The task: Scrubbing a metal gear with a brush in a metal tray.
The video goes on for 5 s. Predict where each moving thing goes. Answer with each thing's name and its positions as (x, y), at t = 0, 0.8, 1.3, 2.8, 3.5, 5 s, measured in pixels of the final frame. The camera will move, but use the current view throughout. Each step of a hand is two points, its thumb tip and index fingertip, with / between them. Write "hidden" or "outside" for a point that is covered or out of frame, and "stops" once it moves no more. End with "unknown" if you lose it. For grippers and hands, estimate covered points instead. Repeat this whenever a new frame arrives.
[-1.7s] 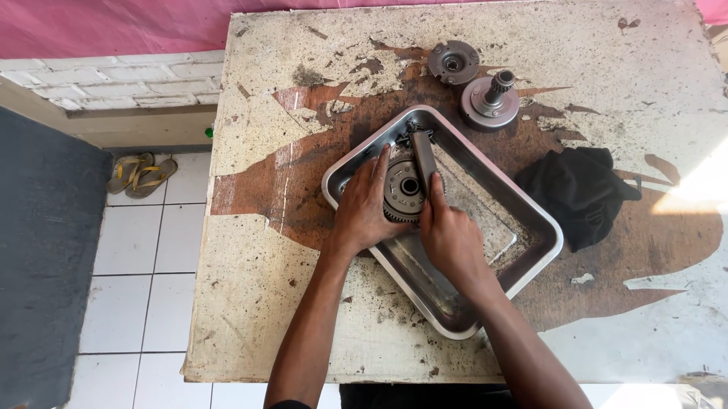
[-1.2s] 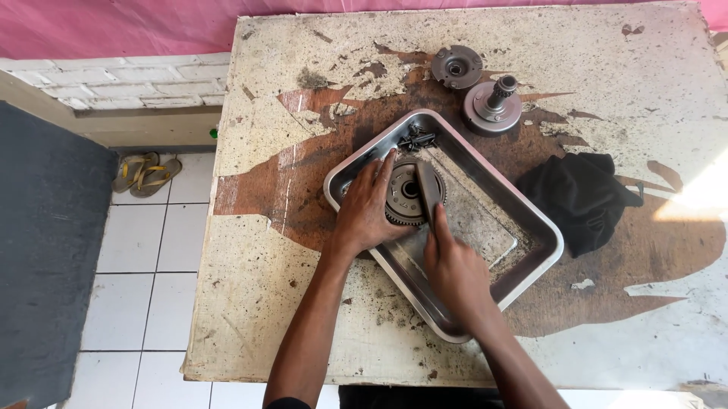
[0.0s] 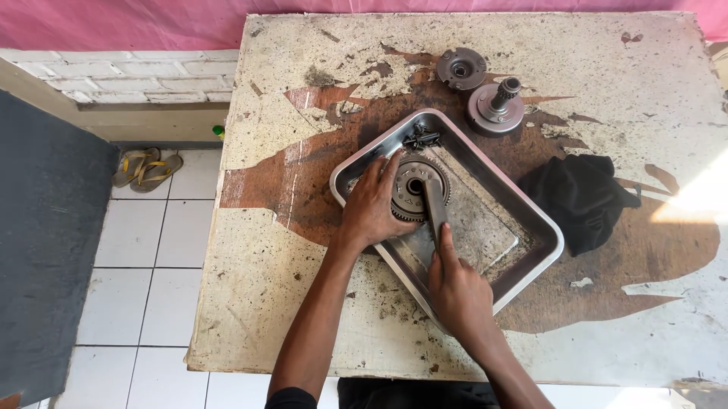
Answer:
flat-handled scrubbing brush: (436, 211) (444, 250) (449, 220) (434, 195) (433, 188) (421, 174)
left hand: (418, 229)/(395, 149) (414, 231)/(394, 146) (413, 247)/(400, 150) (418, 231)/(397, 150) (422, 229)/(401, 144) (414, 224)/(386, 143)
right hand: (436, 258)/(451, 224) (456, 298)/(458, 261) (459, 265)/(464, 228) (432, 238)/(439, 206) (447, 229)/(439, 197) (438, 217)/(430, 182)

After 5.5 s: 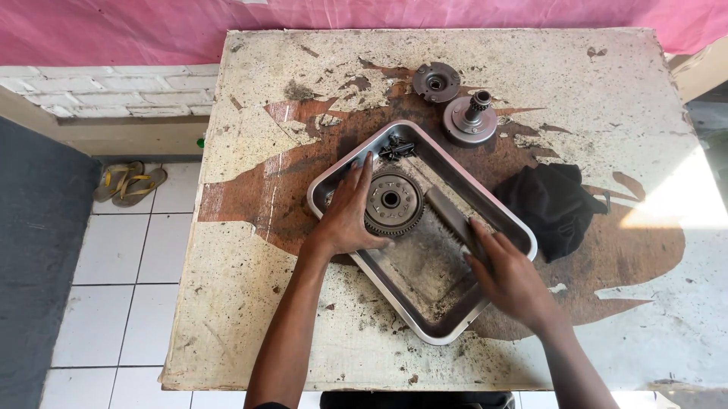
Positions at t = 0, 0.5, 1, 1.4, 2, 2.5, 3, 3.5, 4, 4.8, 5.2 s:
flat-handled scrubbing brush: (453, 218) (404, 192) (420, 222) (408, 189) (401, 188) (394, 179) (453, 237) (423, 215) (411, 203) (415, 221) (405, 186)
left hand: (392, 245)/(371, 151) (393, 232)/(369, 154) (391, 237)/(369, 154) (393, 236)/(370, 154) (392, 233)/(372, 152) (390, 231)/(373, 154) (400, 239)/(365, 151) (398, 229)/(363, 149) stops
right hand: (466, 263)/(468, 220) (414, 228)/(411, 200) (433, 261)/(430, 232) (419, 229)/(415, 199) (411, 228)/(407, 198) (403, 215)/(400, 186) (470, 275)/(468, 244) (433, 250)/(436, 219) (420, 242)/(416, 212) (428, 257)/(433, 226) (413, 222)/(411, 193)

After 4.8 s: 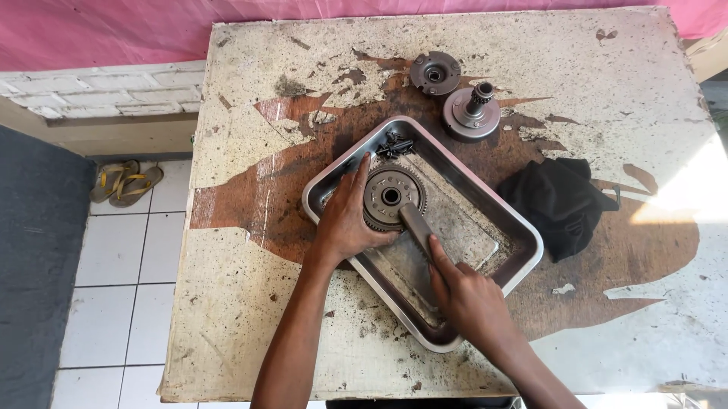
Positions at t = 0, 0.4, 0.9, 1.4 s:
flat-handled scrubbing brush: (419, 231) (408, 194) (397, 177) (416, 219)
right hand: (433, 269)/(438, 235) (416, 232)/(414, 201) (403, 211)/(402, 182) (427, 258)/(434, 224)

